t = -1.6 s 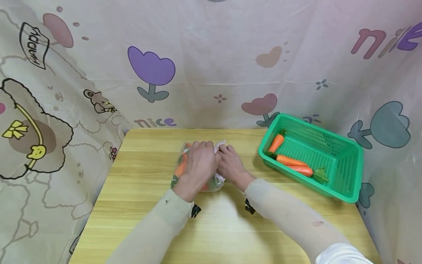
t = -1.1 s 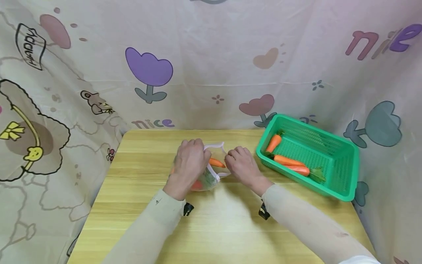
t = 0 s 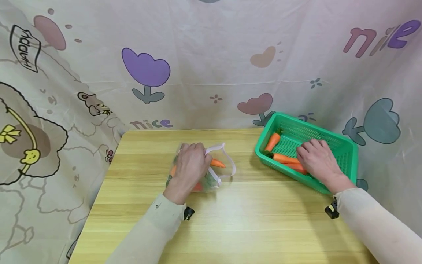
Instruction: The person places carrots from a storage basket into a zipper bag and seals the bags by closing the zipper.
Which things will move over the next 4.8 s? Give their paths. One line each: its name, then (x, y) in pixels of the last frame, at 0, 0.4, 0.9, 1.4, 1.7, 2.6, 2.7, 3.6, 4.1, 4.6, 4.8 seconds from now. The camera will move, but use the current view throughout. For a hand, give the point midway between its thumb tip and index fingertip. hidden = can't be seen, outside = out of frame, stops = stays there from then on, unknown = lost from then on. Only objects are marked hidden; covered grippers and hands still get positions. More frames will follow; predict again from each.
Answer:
orange carrot: (295, 167) (295, 167) (296, 167) (296, 167) (294, 162) (297, 156) (298, 153) (248, 155) (219, 155) (212, 153) (210, 152)
right hand: (299, 154) (302, 162) (302, 169) (301, 169) (305, 168) (308, 161) (309, 158) (262, 160) (227, 161) (211, 157) (207, 157)

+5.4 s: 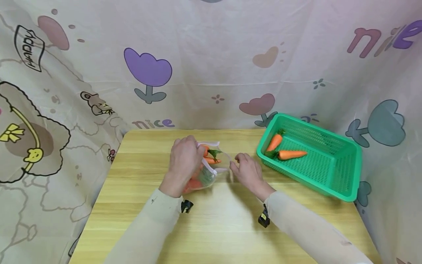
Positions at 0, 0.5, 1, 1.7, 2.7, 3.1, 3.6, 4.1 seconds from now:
orange carrot: (292, 155) (292, 155) (292, 155) (292, 155) (292, 155) (285, 152) (289, 151) (287, 147)
left hand: (194, 150) (203, 154) (197, 151) (200, 156) stops
right hand: (229, 162) (218, 164) (229, 166) (271, 147) (304, 151) (301, 154) stops

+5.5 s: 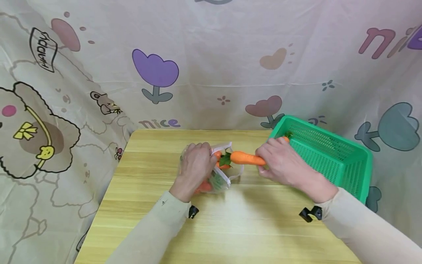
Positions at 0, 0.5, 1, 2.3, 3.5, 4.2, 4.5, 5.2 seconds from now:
orange carrot: (248, 158) (226, 154) hidden hidden hidden hidden hidden hidden
orange carrot: (285, 140) (285, 140) (285, 140) (285, 140) (285, 140) (279, 145) stops
left hand: (208, 158) (212, 159) (216, 161) (212, 158) (209, 157) stops
right hand: (257, 161) (228, 159) (218, 160) (227, 165) (278, 136) (287, 141) (284, 144) (284, 144)

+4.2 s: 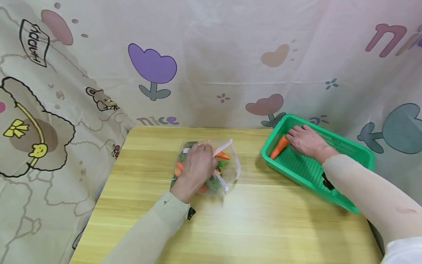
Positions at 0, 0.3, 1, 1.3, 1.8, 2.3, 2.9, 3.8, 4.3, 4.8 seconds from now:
orange carrot: (280, 146) (278, 148) (279, 149) (281, 150) (285, 152) (288, 151) (292, 150) (290, 142) (236, 164) hidden
right hand: (288, 141) (284, 144) (285, 144) (287, 146) (295, 148) (300, 149) (304, 152) (300, 147) (245, 165) (215, 166)

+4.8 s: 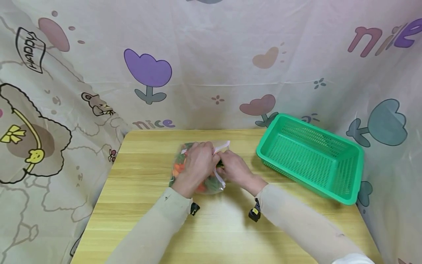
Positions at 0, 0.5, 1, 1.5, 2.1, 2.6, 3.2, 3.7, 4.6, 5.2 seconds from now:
clear zipper bag: (200, 169) (201, 169) (205, 168) (214, 168) (216, 168) (216, 180) stops
left hand: (209, 156) (204, 154) (194, 154) (185, 164) (190, 144) (172, 167) (174, 176) (172, 170) (177, 171) (177, 170)
right hand: (212, 166) (231, 164) (228, 161) (222, 142) (238, 168) (254, 162) (251, 170) (251, 166) (246, 171) (243, 171)

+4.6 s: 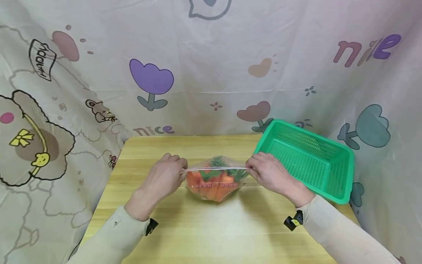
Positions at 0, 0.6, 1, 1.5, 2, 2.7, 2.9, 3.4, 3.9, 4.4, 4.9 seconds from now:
left hand: (179, 172) (178, 172) (183, 163) (181, 162) (180, 167) (179, 165) (172, 163) (174, 165) (172, 164) (170, 164) (169, 163)
right hand: (244, 172) (242, 172) (242, 164) (245, 160) (247, 166) (248, 166) (248, 166) (251, 167) (249, 171) stops

